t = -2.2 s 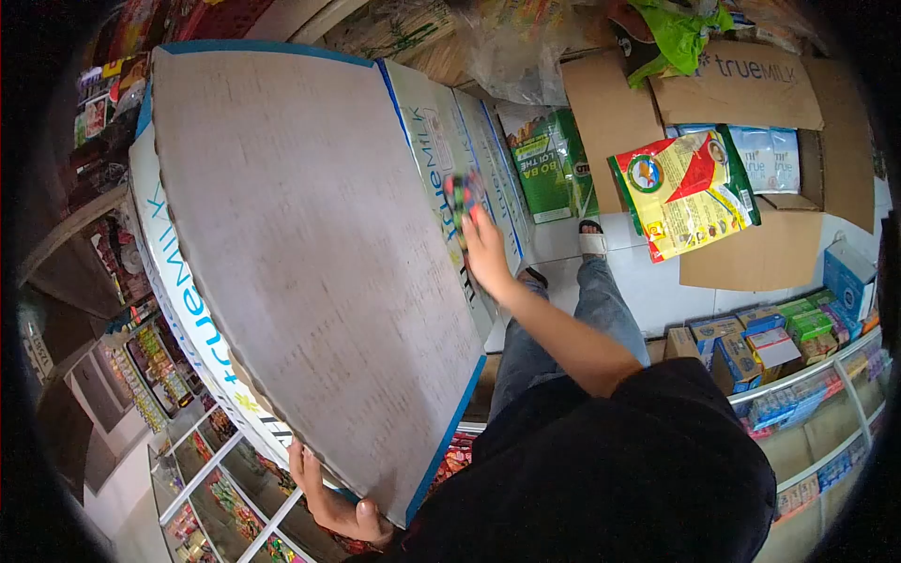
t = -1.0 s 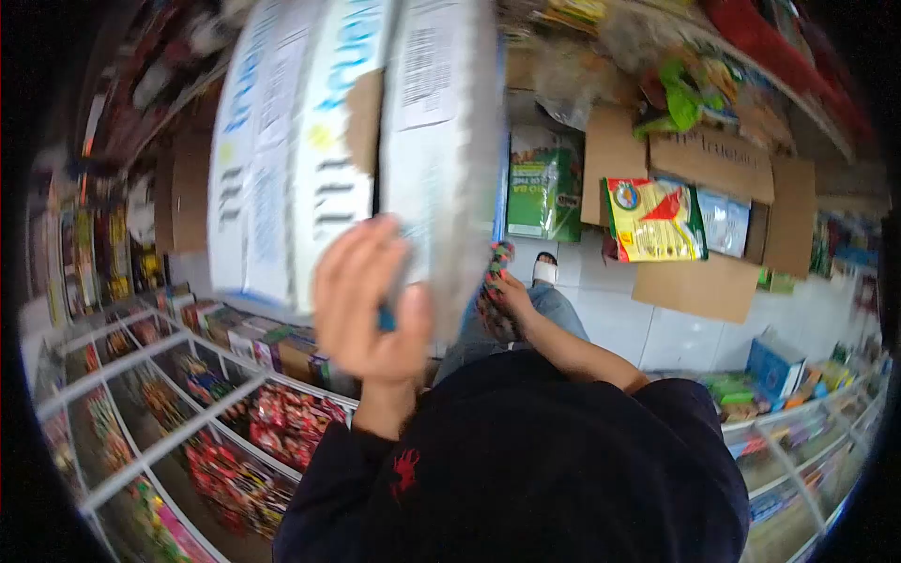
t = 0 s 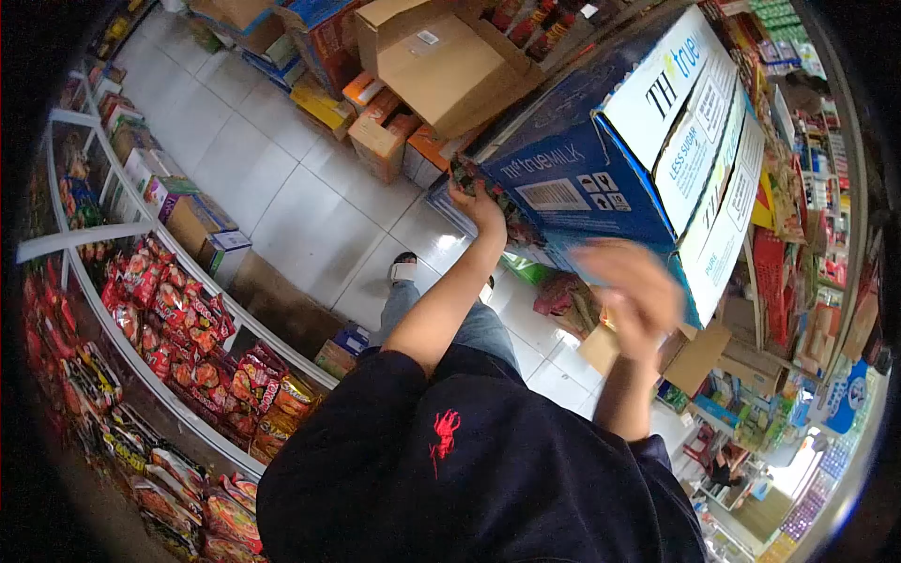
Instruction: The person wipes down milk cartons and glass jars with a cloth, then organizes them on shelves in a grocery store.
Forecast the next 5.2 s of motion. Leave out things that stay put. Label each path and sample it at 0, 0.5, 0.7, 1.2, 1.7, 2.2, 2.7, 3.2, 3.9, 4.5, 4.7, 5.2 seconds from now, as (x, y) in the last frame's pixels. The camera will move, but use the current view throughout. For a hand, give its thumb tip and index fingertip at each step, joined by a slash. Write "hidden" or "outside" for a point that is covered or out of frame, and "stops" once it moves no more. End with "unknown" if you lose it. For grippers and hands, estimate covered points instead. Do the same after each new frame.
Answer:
multicolored patterned cloth: (486, 194) (482, 204) (535, 252) (554, 286) (526, 249) (424, 192) (496, 146) (529, 105) (581, 68) (538, 107) (517, 125) (439, 180)
left hand: (477, 181)/(452, 177) (487, 195)/(463, 179) (534, 245)/(512, 231) (549, 265)/(537, 243) (506, 216)/(511, 214) (409, 165)/(402, 157) (500, 139)/(501, 126) (528, 108)/(534, 91) (586, 64)/(585, 51) (553, 94)/(553, 84) (530, 110)/(530, 101) (462, 166)/(461, 155)
right hand: (594, 291)/(586, 259) (713, 224)/(710, 208) (711, 225)/(708, 207) (709, 226)/(707, 208) (710, 228)/(708, 213) (706, 238)/(710, 216) (611, 113)/(621, 81) (657, 114)/(667, 109) (666, 96)/(677, 115) (664, 96)/(671, 111) (658, 106)/(668, 101) (644, 105)/(656, 91)

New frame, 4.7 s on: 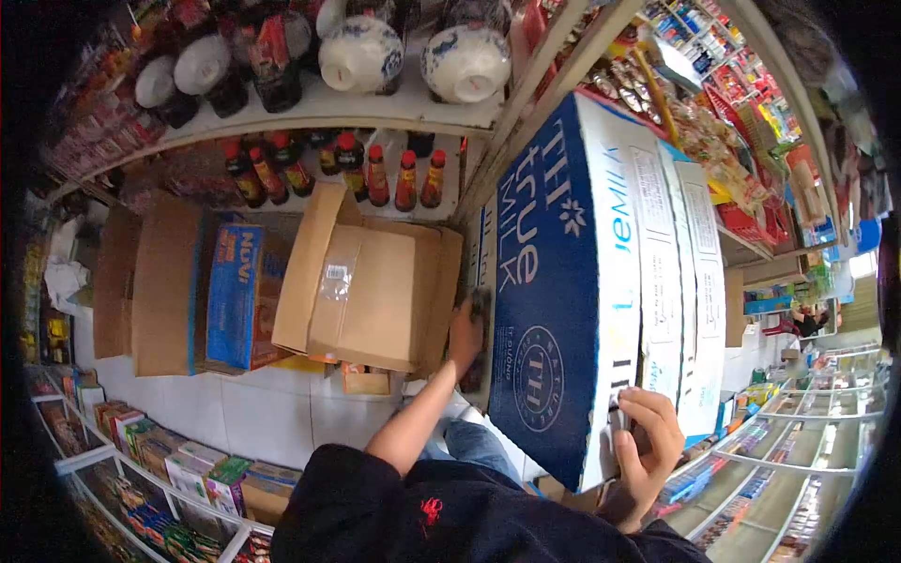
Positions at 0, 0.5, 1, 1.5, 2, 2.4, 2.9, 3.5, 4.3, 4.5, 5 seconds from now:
multicolored patterned cloth: (479, 335) (460, 434) (382, 523) (217, 516) (156, 374) (145, 340) (150, 342) (158, 325) (180, 215) (190, 209) (165, 293)
left hand: (479, 313)/(472, 298) (469, 417)/(460, 404) (376, 519)/(357, 512) (226, 521)/(203, 511) (126, 417)/(117, 402) (85, 364)/(76, 353) (139, 358)/(125, 325) (160, 360)/(152, 330) stops
right hand: (618, 433)/(625, 406) (606, 479)/(614, 465) (471, 547)/(445, 534) (228, 531)/(202, 490) (156, 373)/(153, 351) (149, 342)/(145, 327) (149, 356)/(146, 330) (161, 329)/(155, 312) (187, 216)/(184, 199) (196, 210)/(195, 196) (169, 299)/(168, 280)

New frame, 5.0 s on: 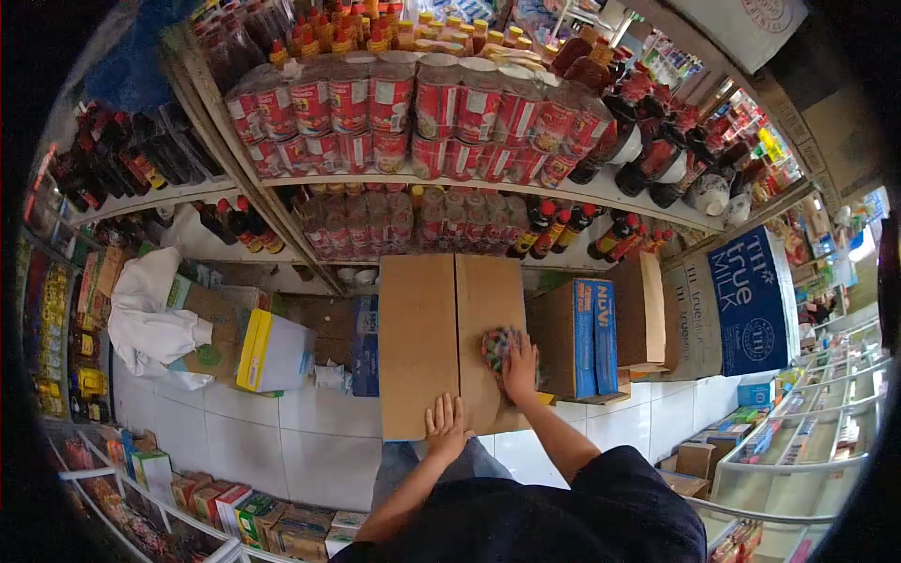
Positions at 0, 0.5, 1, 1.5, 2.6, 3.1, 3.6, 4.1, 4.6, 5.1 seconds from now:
multicolored patterned cloth: (498, 349) (479, 415) (462, 417) (434, 419) (428, 307) (420, 259) (383, 306) (415, 420) (431, 318) (426, 307)
left hand: (472, 433)/(457, 399) (481, 438)/(456, 398) (465, 426)/(468, 417) (426, 421)/(431, 423) (423, 314)/(421, 298) (416, 262)/(410, 252) (381, 317)/(371, 302) (413, 434)/(418, 415) (426, 327)/(422, 313) (422, 317)/(416, 304)
right hand: (508, 355)/(511, 334) (483, 420)/(482, 403) (487, 393)/(475, 382) (457, 384)/(470, 364) stops

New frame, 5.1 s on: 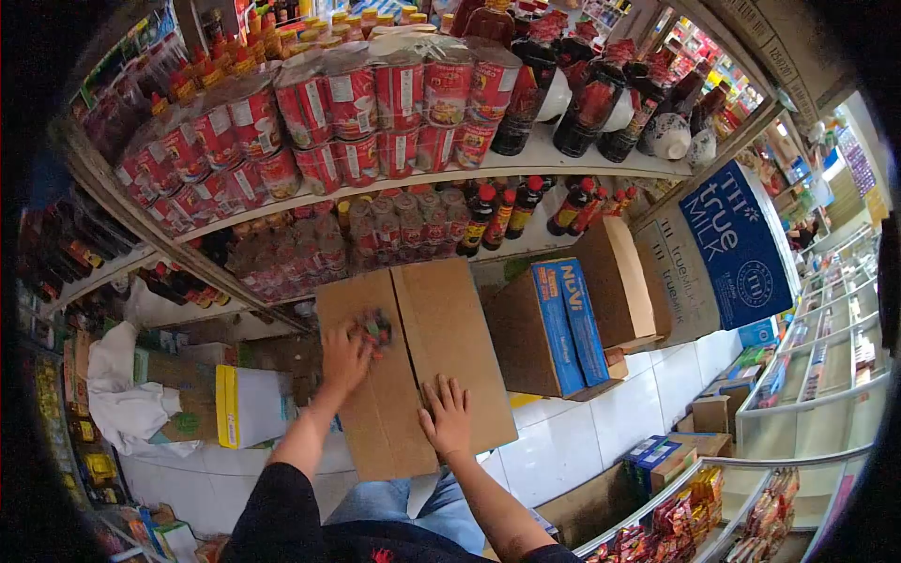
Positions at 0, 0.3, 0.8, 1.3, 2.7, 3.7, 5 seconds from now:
multicolored patterned cloth: (370, 334) (400, 457) (340, 433) (364, 450) (362, 446) (416, 404) (464, 264)
left hand: (367, 346)/(358, 332) (399, 470)/(407, 451) (350, 443)/(341, 433) (348, 430)/(366, 428) (357, 440)/(359, 439) (408, 387)/(408, 386) (431, 327)/(427, 300)

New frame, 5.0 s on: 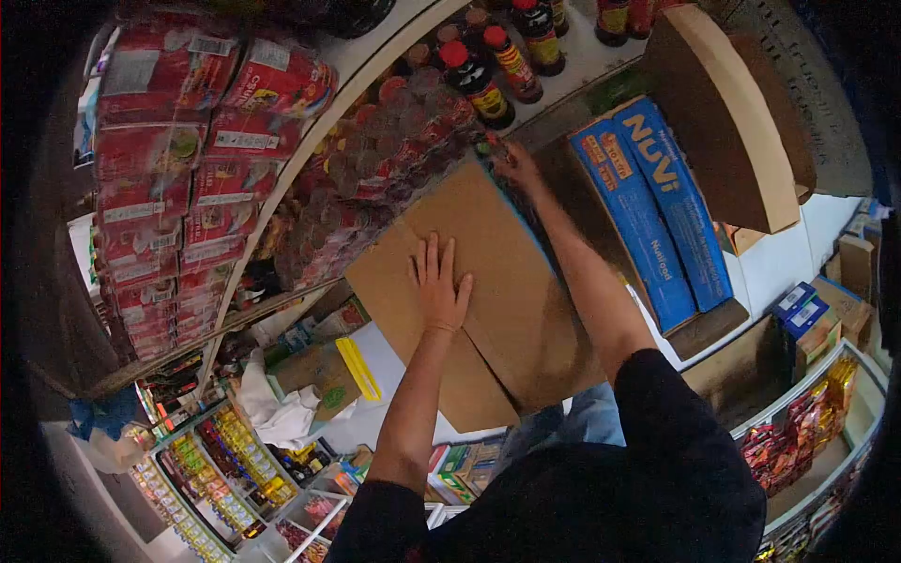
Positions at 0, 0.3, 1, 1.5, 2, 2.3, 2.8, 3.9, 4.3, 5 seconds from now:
multicolored patterned cloth: (491, 152) (515, 180) (505, 200) (556, 244) (557, 243) (567, 294) (591, 302) (602, 339) (592, 368) (584, 388)
right hand: (488, 163)/(492, 141) (507, 191)/(508, 172) (498, 191)/(501, 166) (551, 244)/(554, 220) (556, 246)/(560, 220) (563, 286)/(565, 259) (584, 301)/(583, 276) (604, 324)/(601, 311) (589, 366)/(583, 351) (588, 382)/(578, 366)

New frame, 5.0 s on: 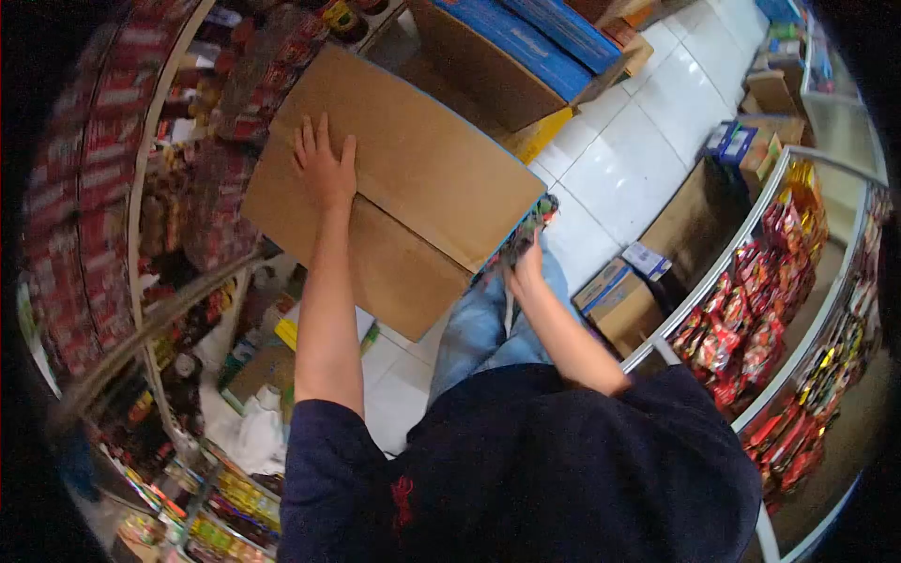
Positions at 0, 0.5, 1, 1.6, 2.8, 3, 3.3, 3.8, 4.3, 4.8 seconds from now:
multicolored patterned cloth: (528, 229) (459, 315) (452, 348) (351, 278) (321, 277) (303, 262) (340, 244) (267, 211) (350, 233) (310, 258)
left hand: (350, 134)/(320, 113) (343, 135)/(315, 118) (344, 143)/(322, 125) (334, 302)/(306, 282) (305, 273)/(293, 276) (284, 257)/(269, 268) (338, 248)/(319, 245) (244, 205)/(234, 213) (337, 244)/(343, 225) (305, 252)/(282, 258)
right hand: (529, 219)/(510, 210) (462, 281)/(448, 284) (433, 325)/(430, 322) (368, 258)/(348, 230) (358, 260)/(338, 240) (360, 261)/(341, 238) (364, 256)/(347, 231) (361, 260)/(344, 235) (359, 261)/(338, 239) (357, 261)/(338, 240)

